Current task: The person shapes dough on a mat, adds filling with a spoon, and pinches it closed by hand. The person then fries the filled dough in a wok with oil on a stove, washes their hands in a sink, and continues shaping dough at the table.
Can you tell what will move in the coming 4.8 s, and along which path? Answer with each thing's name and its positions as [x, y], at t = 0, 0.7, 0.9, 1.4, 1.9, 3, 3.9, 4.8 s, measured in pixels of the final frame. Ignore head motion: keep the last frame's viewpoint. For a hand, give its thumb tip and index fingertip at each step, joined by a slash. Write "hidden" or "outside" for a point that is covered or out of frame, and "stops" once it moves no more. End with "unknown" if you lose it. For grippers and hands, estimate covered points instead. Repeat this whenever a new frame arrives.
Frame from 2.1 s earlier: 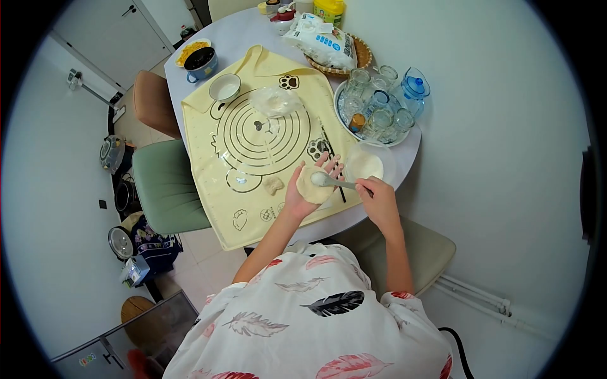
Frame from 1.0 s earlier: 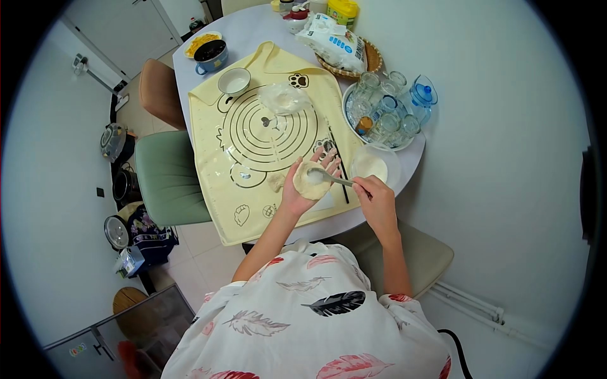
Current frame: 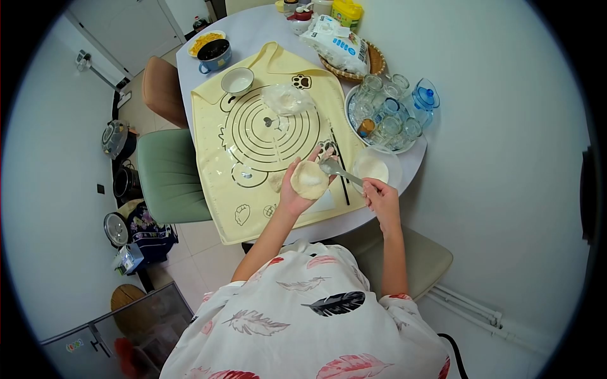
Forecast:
gray spoon: [344, 172] [344, 173] [376, 162] [374, 179] [381, 186] stops
round dough wrapper with filling: [309, 180] [310, 181] [308, 182] [307, 184] [310, 188] [311, 191] [319, 199] [316, 195]
left hand: [299, 157]/[319, 146] [301, 158]/[321, 146] [299, 159]/[319, 146] [296, 158]/[320, 146] [300, 160]/[327, 151] [303, 166]/[331, 155] [313, 177]/[338, 179] [308, 171]/[340, 170]
right hand: [365, 184]/[361, 181] [364, 187]/[362, 180] [391, 178]/[390, 175] [378, 182]/[383, 172] [325, 210]/[323, 201] [324, 210]/[324, 201] [327, 199]/[330, 188] [325, 201]/[331, 173]

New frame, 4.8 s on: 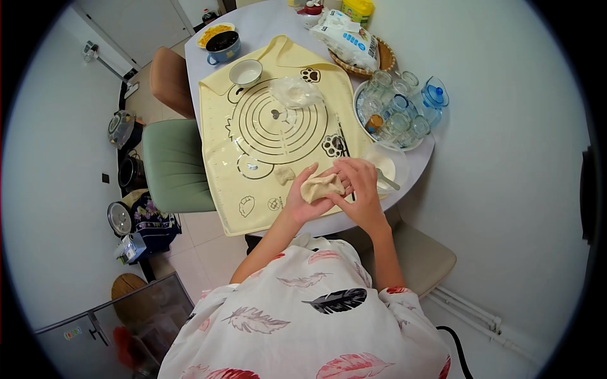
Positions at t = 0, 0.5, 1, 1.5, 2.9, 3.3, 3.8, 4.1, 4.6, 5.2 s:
round dough wrapper with filling: [322, 188] [319, 189] [319, 185] [319, 189] [319, 190] [320, 192] [321, 193] [320, 196] [319, 197] [311, 202]
left hand: [314, 163]/[347, 164] [316, 163]/[348, 165] [315, 163]/[343, 164] [318, 166]/[342, 170] [316, 164]/[350, 168] [325, 170]/[349, 177] [326, 171]/[342, 179] [327, 175]/[340, 181] [326, 171]/[340, 179] [317, 176]/[327, 186]
right hand: [330, 195]/[338, 166] [333, 192]/[334, 181] [335, 187]/[337, 175] [332, 189]/[334, 177] [341, 192]/[342, 183] [343, 188]/[346, 182] [338, 194]/[338, 185] [334, 198]/[332, 189] [330, 199]/[328, 189] [322, 209]/[319, 200]

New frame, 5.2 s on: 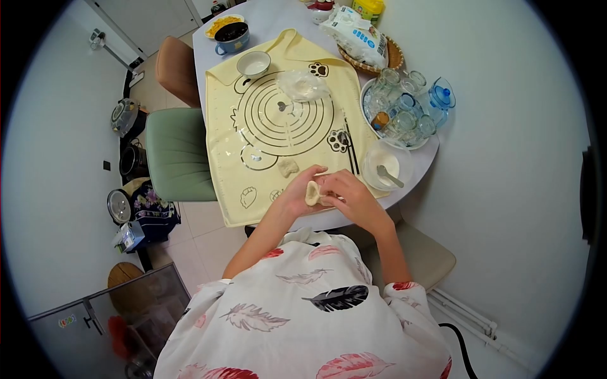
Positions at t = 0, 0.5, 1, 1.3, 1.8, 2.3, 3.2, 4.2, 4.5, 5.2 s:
round dough wrapper with filling: [316, 194] [318, 190] [322, 191] [324, 196] [325, 187] [322, 185] [315, 185] [297, 180] [306, 179] [307, 175]
left hand: [323, 168]/[333, 179] [317, 165]/[334, 168] [314, 161]/[334, 172] [319, 159]/[336, 187] [320, 174]/[334, 179] [318, 173]/[329, 179] [317, 184]/[327, 180] [291, 169]/[306, 168] [290, 168]/[313, 166] [300, 194]/[315, 163]
right hand: [327, 201]/[324, 191] [327, 189]/[328, 183] [328, 189]/[326, 180] [327, 199]/[326, 183] [335, 184]/[339, 180] [333, 182]/[334, 176] [321, 183]/[317, 165] [298, 190]/[300, 168] [305, 190]/[308, 170] [315, 189]/[315, 165]

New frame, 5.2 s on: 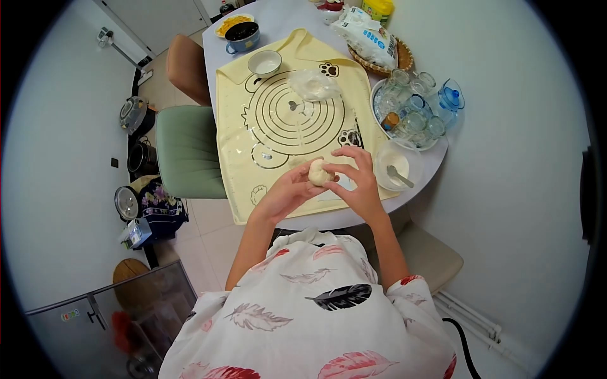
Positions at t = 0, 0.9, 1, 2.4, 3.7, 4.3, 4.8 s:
round dough wrapper with filling: [320, 172] [319, 174] [321, 175] [322, 191] [326, 186] [315, 186] [317, 181]
left hand: [313, 192]/[328, 162] [319, 181]/[322, 154] [322, 186]/[325, 156] [317, 198]/[324, 177] [323, 191]/[331, 169] [303, 168]/[325, 162] [306, 168]/[326, 160]
right hand: [327, 187]/[329, 163] [338, 182]/[346, 162] [331, 188]/[334, 172] [331, 194]/[334, 181] [335, 191]/[339, 182] [318, 198]/[318, 179] [323, 186]/[325, 177]

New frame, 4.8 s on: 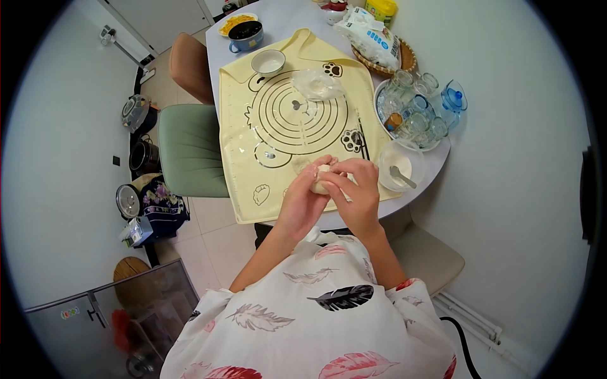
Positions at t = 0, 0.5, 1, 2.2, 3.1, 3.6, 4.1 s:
round dough wrapper with filling: [322, 180] [322, 181] [320, 181] [320, 186] [283, 186] [277, 186] [272, 185]
left hand: [311, 167]/[330, 159] [308, 165]/[325, 160] [309, 165]/[328, 162] [309, 166]/[327, 166] [285, 183]/[279, 169] [224, 185]/[228, 179] [229, 191]/[233, 184]
right hand: [328, 185]/[329, 176] [320, 194]/[326, 172] [329, 196]/[338, 173] [328, 195]/[335, 185] [330, 167]/[327, 164] [243, 167]/[245, 146] [259, 150]/[268, 132]

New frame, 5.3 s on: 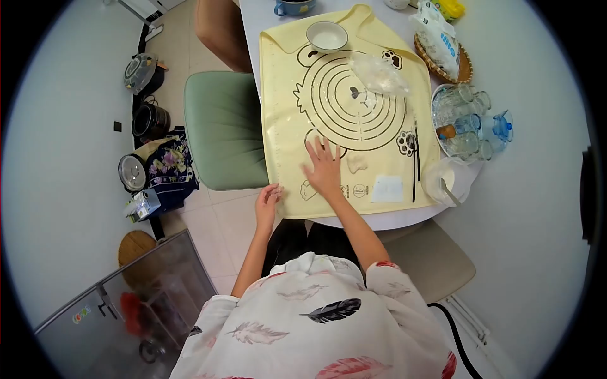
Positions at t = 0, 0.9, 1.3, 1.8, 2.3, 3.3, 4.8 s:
round dough wrapper with filling: [321, 179] [321, 179] [317, 186] [318, 188] [321, 205] hidden hidden
left hand: [273, 194]/[276, 184] [282, 200]/[286, 190] [302, 201]/[307, 196] [303, 192]/[318, 197] [314, 193]/[320, 193] [277, 195]/[283, 188] [314, 214]/[296, 177]
right hand: [305, 157]/[314, 134] [329, 159]/[325, 148] [321, 181]/[315, 168] [319, 184]/[317, 179] [334, 220]/[328, 206] [304, 173]/[313, 151] [291, 167]/[294, 144]

